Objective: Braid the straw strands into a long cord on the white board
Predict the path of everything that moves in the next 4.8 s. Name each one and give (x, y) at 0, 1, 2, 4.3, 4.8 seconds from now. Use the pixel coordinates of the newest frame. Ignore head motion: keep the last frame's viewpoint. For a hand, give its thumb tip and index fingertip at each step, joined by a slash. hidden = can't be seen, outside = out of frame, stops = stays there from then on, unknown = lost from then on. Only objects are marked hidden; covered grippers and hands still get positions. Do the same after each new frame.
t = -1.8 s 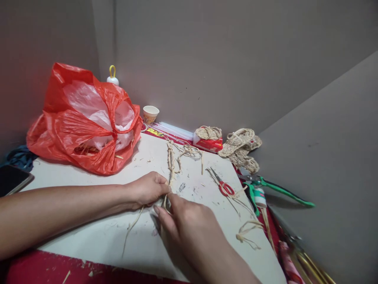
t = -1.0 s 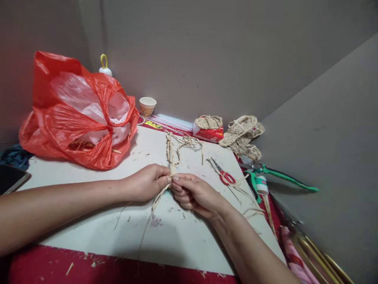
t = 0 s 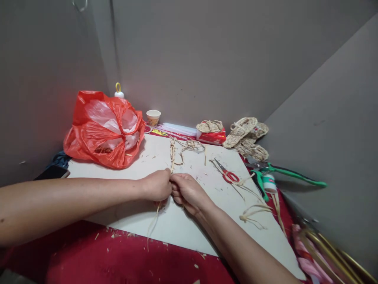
long straw strand: (278, 210) (278, 210) (278, 210) hidden (286, 198)
left hand: (168, 189)/(173, 186) (174, 180)/(175, 188) stops
right hand: (167, 177)/(177, 186) (172, 179)/(175, 186) (175, 182)/(176, 193) (264, 190)/(269, 186) (287, 180)/(291, 184)

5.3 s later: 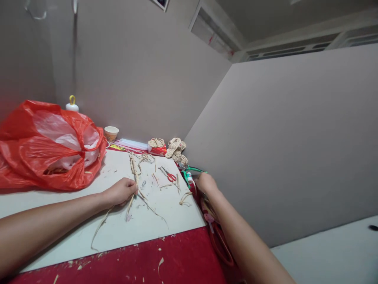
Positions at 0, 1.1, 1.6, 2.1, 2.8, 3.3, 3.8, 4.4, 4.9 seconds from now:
short straw strand: (155, 168) (156, 159) (163, 154) (152, 169) (152, 169) (147, 169) (150, 172) (154, 174) (149, 174)
left hand: (141, 188)/(136, 194) (144, 185)/(137, 194) (143, 184)/(137, 194) (140, 187)/(136, 195) (140, 188)/(135, 195) (138, 189)/(136, 196) (137, 196)/(134, 200) (140, 187)/(137, 195) (144, 186)/(137, 194)
right hand: (191, 176)/(192, 175) (157, 160)/(158, 159) (163, 161)/(163, 162) unknown

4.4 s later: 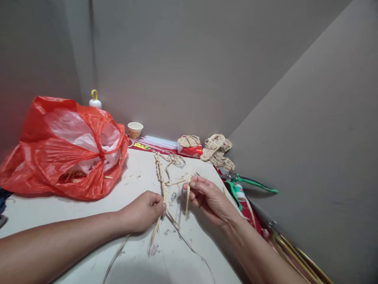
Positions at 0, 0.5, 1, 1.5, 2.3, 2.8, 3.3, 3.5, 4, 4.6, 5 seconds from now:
long straw strand: (250, 211) hidden hidden hidden (252, 210) (237, 246) (174, 244) (173, 239) (164, 243) hidden hidden
short straw strand: (188, 188) (180, 182) stops
left hand: (168, 206)/(164, 216) (174, 207)/(164, 216) (173, 205)/(165, 216) (171, 206)/(163, 216) (172, 206)/(163, 216) (171, 206)/(164, 217) (171, 206)/(162, 217) (171, 205)/(162, 218) (172, 203)/(163, 218) (174, 201)/(164, 212) (173, 199)/(164, 213)
right hand: (191, 184)/(194, 186) (243, 201)/(238, 196) (253, 202)/(253, 200) (241, 196)/(243, 193) (257, 187)/(256, 191) (212, 208)/(212, 208) (169, 208)/(171, 215) (166, 207)/(169, 217) (167, 212)/(162, 211) (176, 201)/(173, 194) (164, 202)/(169, 216)

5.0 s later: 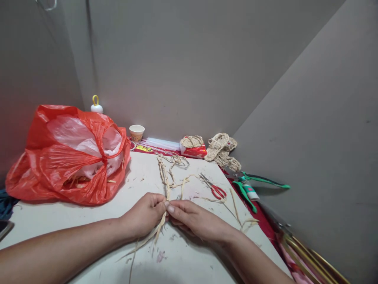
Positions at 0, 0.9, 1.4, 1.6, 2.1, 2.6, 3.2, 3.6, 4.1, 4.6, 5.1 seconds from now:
braided straw cord: (167, 187) (169, 187) (169, 197) (169, 197) (167, 203) (164, 198) (162, 197) (162, 198) (164, 196) (163, 194) (161, 194)
left hand: (177, 202)/(169, 217) (169, 204)/(163, 217) (161, 224)/(161, 232) (163, 229)/(164, 236) (157, 220)/(158, 212) (164, 218)/(164, 231) (165, 214)/(166, 232) (166, 215)/(160, 227) (166, 220)/(159, 231) (171, 215)/(165, 225) (162, 218)/(158, 232)
right hand: (167, 206)/(173, 220) (167, 210)/(171, 218) (162, 220)/(173, 229) (163, 223)/(174, 228) (163, 225)/(165, 230) (163, 221)/(167, 229) (162, 220)/(163, 235) (168, 220)/(175, 236) (163, 233)/(170, 253) (164, 208)/(164, 223) (161, 216)/(170, 231)

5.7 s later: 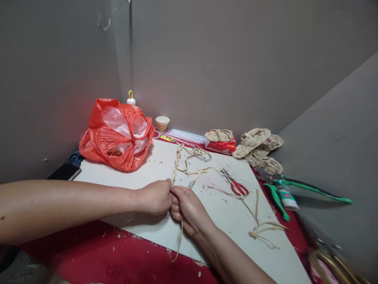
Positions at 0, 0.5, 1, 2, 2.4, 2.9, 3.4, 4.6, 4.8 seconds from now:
left hand: (170, 201)/(174, 198) (160, 196)/(164, 194) (175, 187)/(175, 196) (178, 187)/(175, 191) (179, 187)/(175, 192) (175, 190)/(173, 196) (173, 190)/(165, 194) (179, 186)/(171, 194) (173, 189)/(167, 195)
right hand: (168, 187)/(178, 197) (168, 189)/(169, 193) (173, 190)/(178, 196) (178, 192)/(181, 198) (179, 192)/(179, 198) (179, 192)/(183, 204) (174, 199)/(177, 209) (175, 186)/(182, 198) (173, 187)/(182, 198)

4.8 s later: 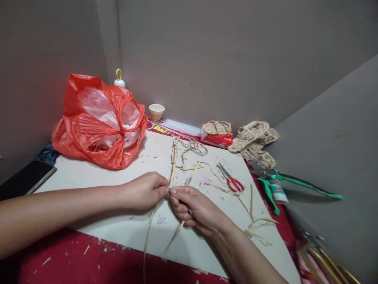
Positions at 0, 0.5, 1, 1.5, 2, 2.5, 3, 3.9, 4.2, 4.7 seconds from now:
braided straw cord: (173, 170) (171, 172) (171, 178) (170, 178) (174, 173) stops
left hand: (168, 192)/(162, 200) (165, 202)/(163, 206) (166, 216)/(165, 187) (158, 190)/(161, 182) (172, 193)/(172, 205) (176, 195)/(168, 203) (170, 196)/(168, 208) (178, 191)/(169, 202) stops
right hand: (169, 190)/(179, 203) (162, 193)/(177, 205) (161, 201)/(173, 207) (167, 198)/(166, 203) (173, 194)/(175, 206) (174, 198)/(180, 212) (168, 195)/(167, 210) (177, 252)/(193, 277) (226, 163)/(230, 180) (219, 175)/(219, 178)

